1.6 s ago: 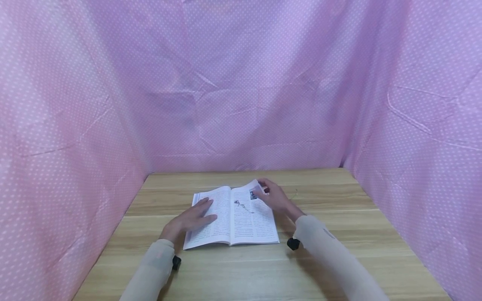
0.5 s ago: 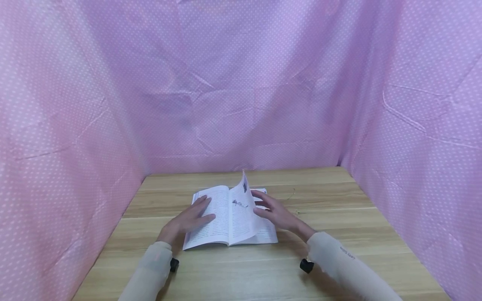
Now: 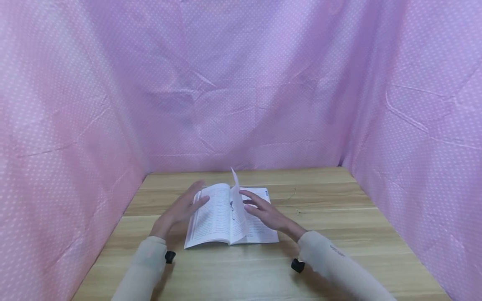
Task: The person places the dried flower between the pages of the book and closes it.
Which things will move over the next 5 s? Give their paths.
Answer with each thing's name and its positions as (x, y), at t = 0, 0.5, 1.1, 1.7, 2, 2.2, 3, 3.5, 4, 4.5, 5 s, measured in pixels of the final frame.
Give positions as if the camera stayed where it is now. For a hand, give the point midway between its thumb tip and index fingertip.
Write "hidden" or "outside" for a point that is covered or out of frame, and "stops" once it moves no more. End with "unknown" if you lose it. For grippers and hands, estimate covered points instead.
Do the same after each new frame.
left hand: (202, 189) (198, 178) (206, 193) (217, 208) stops
right hand: (241, 200) (229, 209) (221, 227) (226, 235) (231, 233) (239, 227) (297, 206) (304, 212) stops

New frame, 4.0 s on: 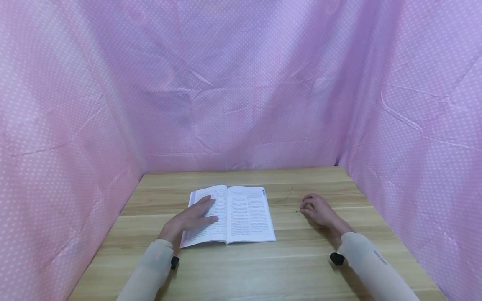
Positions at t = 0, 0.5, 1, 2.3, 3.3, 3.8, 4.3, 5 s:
yellow dried flower sprig: (298, 212) (296, 211) (295, 209) (239, 202) (235, 207) stops
right hand: (300, 212) (301, 213) (301, 211) (243, 204) (240, 209) (244, 203) (249, 197) (252, 192)

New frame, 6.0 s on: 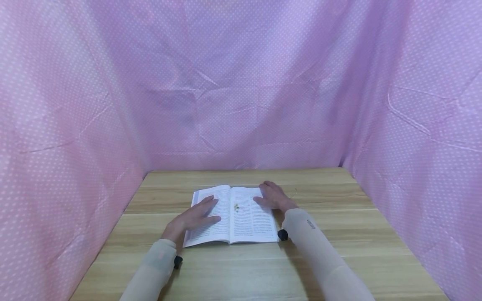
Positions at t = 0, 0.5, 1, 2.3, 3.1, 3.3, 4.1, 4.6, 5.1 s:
right hand: (256, 193) (257, 191) (258, 188) (257, 200) (248, 203) (244, 203) (226, 213) (221, 225) (224, 234)

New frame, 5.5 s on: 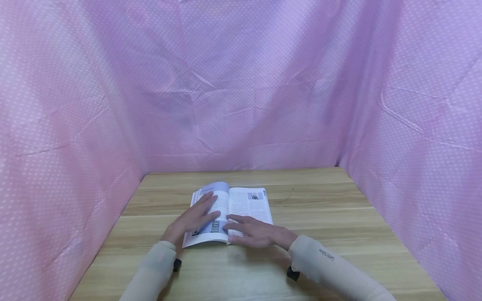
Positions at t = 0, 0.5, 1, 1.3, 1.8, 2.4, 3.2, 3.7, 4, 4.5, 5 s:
right hand: (224, 235) (234, 231) (263, 209) (279, 198) (289, 194) (289, 197) (293, 199) (294, 201) (295, 201) (296, 197) (294, 195)

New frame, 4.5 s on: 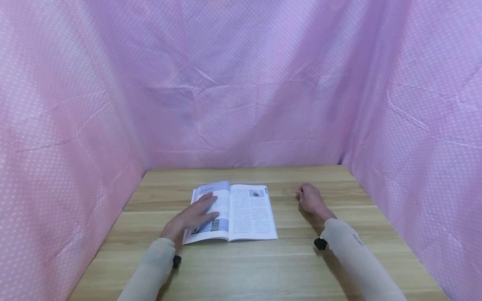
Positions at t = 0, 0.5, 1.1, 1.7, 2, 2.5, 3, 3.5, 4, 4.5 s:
thin curved dried stem: (292, 196) (291, 194) (274, 195) (250, 197) (246, 199) (242, 201) (243, 204) stops
right hand: (298, 195) (296, 193) (277, 196) (254, 202) (248, 204) (244, 206) (243, 206) (242, 204) (241, 202) (246, 203)

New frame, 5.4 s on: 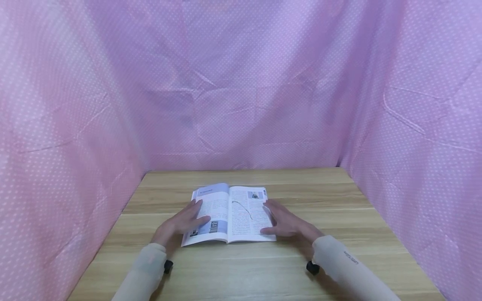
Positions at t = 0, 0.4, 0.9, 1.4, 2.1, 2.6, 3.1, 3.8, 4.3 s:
paperback book: (229, 214) (229, 214) (230, 214) (233, 213) (238, 213) (240, 212) (241, 212) (244, 212) (247, 212)
left hand: (202, 210) (200, 209) (204, 205) (213, 200) (222, 196) (225, 196) (225, 195) (231, 194) (236, 197)

